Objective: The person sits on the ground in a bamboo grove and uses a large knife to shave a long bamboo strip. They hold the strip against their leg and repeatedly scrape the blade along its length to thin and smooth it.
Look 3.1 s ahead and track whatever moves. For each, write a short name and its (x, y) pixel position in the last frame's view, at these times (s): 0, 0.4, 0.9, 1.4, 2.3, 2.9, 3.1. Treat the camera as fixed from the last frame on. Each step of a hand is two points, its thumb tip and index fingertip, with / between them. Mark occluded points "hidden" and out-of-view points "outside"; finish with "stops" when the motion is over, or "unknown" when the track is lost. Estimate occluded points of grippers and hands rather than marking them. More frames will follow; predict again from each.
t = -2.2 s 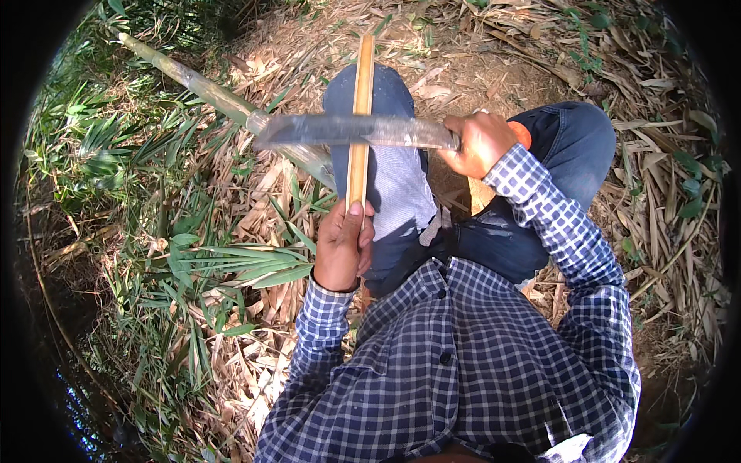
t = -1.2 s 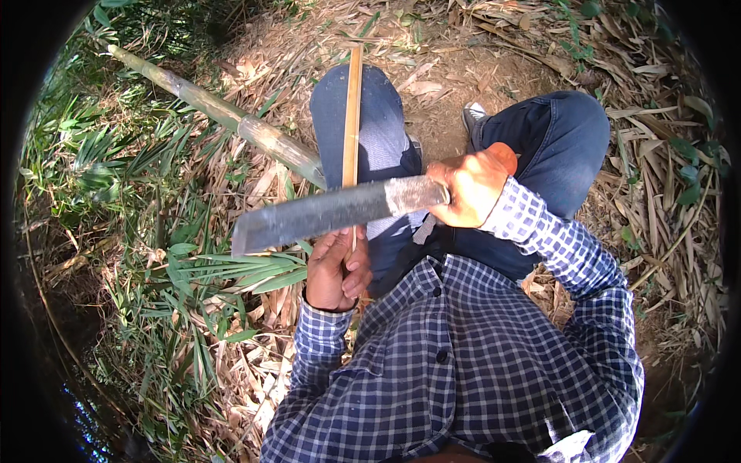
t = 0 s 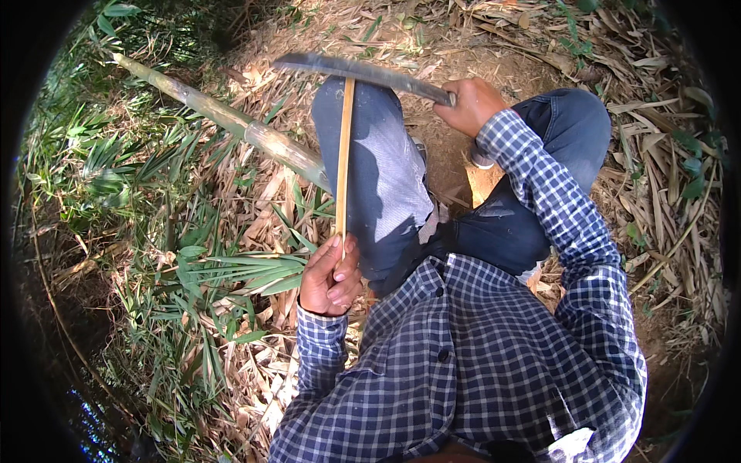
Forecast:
large knife with orange handle: (391, 80) (385, 196) (386, 156) (380, 138) (404, 86) (475, 137) (488, 148)
flat split bamboo strip: (344, 160) (343, 141) (340, 148) (337, 156) (342, 159) hidden hidden
left hand: (335, 242)/(349, 247) (348, 225)/(351, 210) (344, 230)/(344, 210) (342, 235)/(352, 231) (340, 237)/(350, 220) (568, 4)/outside unknown
right hand: (439, 114)/(445, 104) (438, 197)/(441, 177) (433, 169)/(439, 151) (429, 142)/(434, 128) (434, 109)/(449, 104) (456, 143)/(457, 156) (470, 152)/(461, 163)

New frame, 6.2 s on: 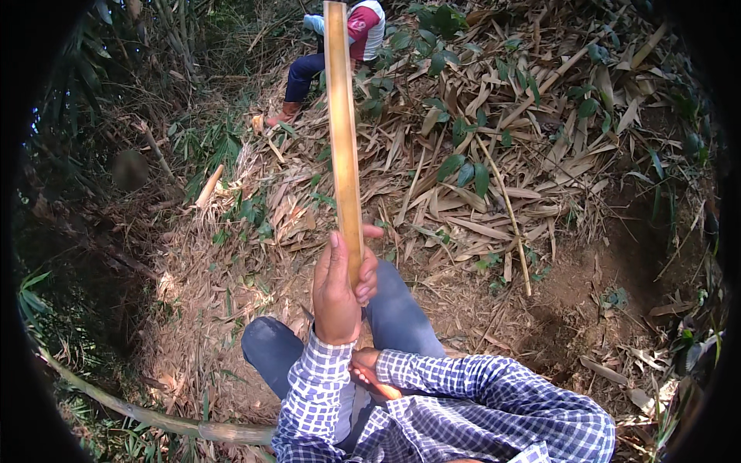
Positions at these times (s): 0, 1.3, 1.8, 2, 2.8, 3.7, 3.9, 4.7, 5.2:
large knife with orange handle: hidden (338, 357) (334, 353) (333, 352) (335, 330) (293, 380) (299, 385) (280, 358) (273, 340)
flat split bamboo strip: (344, 145) (269, 219) (263, 245) (258, 268) (294, 326) (263, 370) (265, 374) (272, 385) (274, 389)
left hand: (330, 230)/(376, 232) (284, 260)/(280, 248) (278, 287)/(278, 279) (275, 304)/(277, 299) (307, 345)/(308, 343) (281, 397)/(295, 401) (295, 405)/(300, 399) (301, 418)/(302, 408) (305, 420)/(303, 409)

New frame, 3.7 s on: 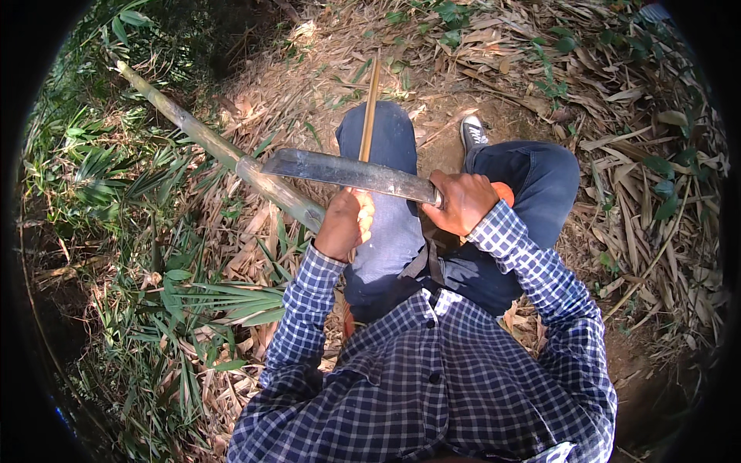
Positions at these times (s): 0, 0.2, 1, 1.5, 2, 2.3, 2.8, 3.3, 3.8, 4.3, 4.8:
large knife with orange handle: (386, 179) (386, 189) (393, 148) (401, 126) (388, 187) (392, 188) (404, 121) (396, 164) (397, 192) (399, 133) (400, 126)
flat split bamboo strip: (365, 146) (362, 151) (358, 168) (356, 172) stops
left hand: (358, 187)/(368, 201) (362, 204)/(372, 203) (355, 222)/(366, 213) (357, 227)/(365, 214) (355, 221)/(368, 220) (356, 221)/(369, 220) (355, 218)/(367, 223) (345, 212)/(357, 238) (346, 213)/(361, 230) (346, 212)/(362, 224) (344, 217)/(358, 238)
right hand: (430, 207)/(436, 183) (431, 204)/(441, 184) (439, 174)/(447, 163) (444, 142)/(450, 135) (434, 197)/(442, 182) (436, 189)/(441, 175) (447, 148)/(453, 139) (446, 179)/(455, 167) (448, 193)/(453, 180) (447, 154)/(454, 146) (445, 139)/(450, 130)

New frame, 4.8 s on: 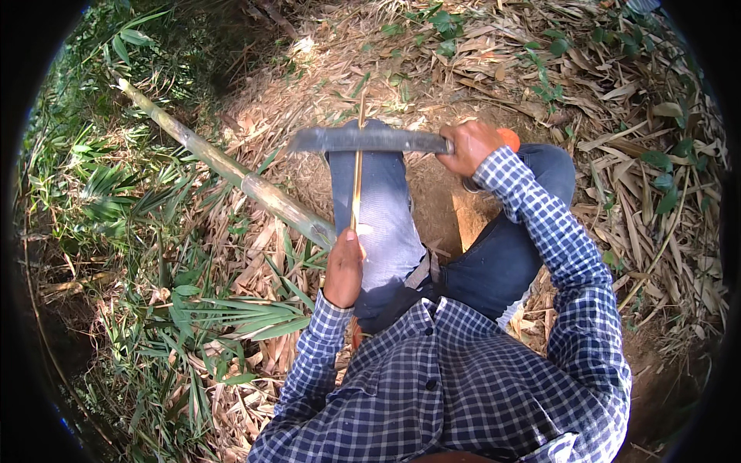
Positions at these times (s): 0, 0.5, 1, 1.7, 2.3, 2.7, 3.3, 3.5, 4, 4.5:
large knife with orange handle: (401, 140) (386, 191) (387, 162) (397, 117) (394, 205) (394, 190) (398, 152) (398, 174) (409, 106) (400, 180)
flat split bamboo strip: (357, 188) (356, 194) (354, 199) (352, 200) (358, 201) (357, 207) (356, 208) (355, 208) (354, 211) (356, 204)
left hand: (349, 230)/(363, 250) (343, 228)/(364, 233) (339, 232)/(363, 231) (339, 234)/(363, 235) (352, 234)/(366, 240) (351, 235)/(364, 239) (351, 240)/(364, 244) stops
right hand: (444, 151)/(449, 142) (430, 198)/(438, 188) (431, 177)/(435, 165) (433, 151)/(437, 141) (440, 221)/(444, 205) (440, 207)/(443, 189) (444, 177)/(448, 166) (444, 180)/(447, 168) (445, 142)/(450, 131) (447, 205)/(454, 191)

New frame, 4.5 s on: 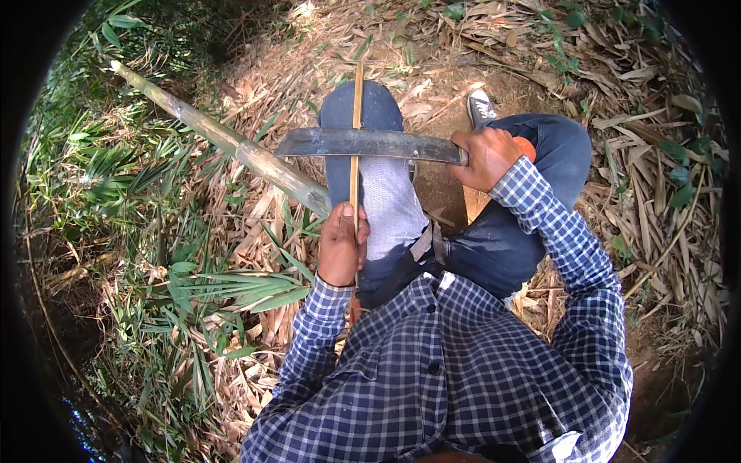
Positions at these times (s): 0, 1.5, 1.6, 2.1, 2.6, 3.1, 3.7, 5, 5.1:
large knife with orange handle: (403, 145) (393, 144) (393, 167) (399, 118) (393, 156) (393, 108) (402, 82) (398, 147) (400, 142)
right hand: (454, 174)/(462, 158) (443, 172)/(449, 156) (447, 176)/(450, 159) (448, 150)/(452, 135) (449, 156)/(454, 144) (442, 133)/(448, 121) (446, 109)/(453, 100) (452, 150)/(457, 139) (452, 148)/(457, 137)

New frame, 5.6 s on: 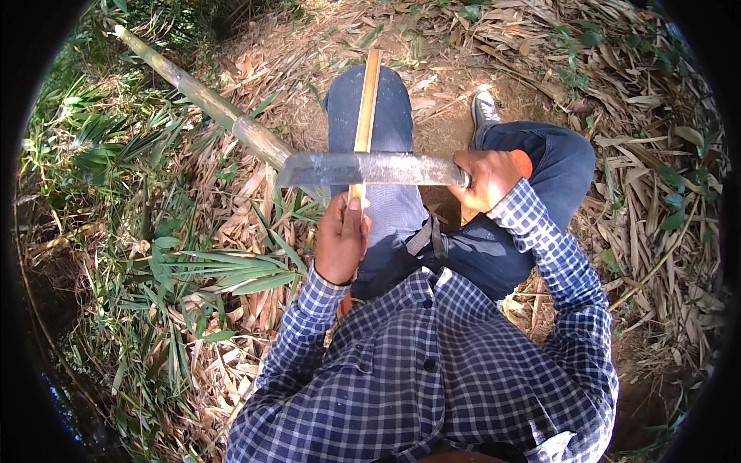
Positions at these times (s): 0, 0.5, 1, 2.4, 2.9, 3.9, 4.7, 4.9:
large knife with orange handle: (404, 169) (411, 128) (414, 95) (410, 110) (394, 189) (401, 150) (419, 67) (405, 133)
flat split bamboo strip: (362, 150) (360, 160) (360, 154) (355, 167) stops
left hand: (356, 198)/(366, 208) (355, 201)/(364, 213) (353, 204)/(363, 216) (346, 206)/(360, 214) (347, 201)/(362, 205) (347, 207)/(359, 210) (346, 210)/(359, 215) (346, 203)/(361, 211)
right hand: (457, 183)/(464, 167) (462, 155)/(469, 142) (462, 124)/(469, 117) (460, 134)/(464, 124) (443, 198)/(446, 181) (455, 163)/(459, 148) (458, 109)/(464, 101) (455, 161)/(462, 147)

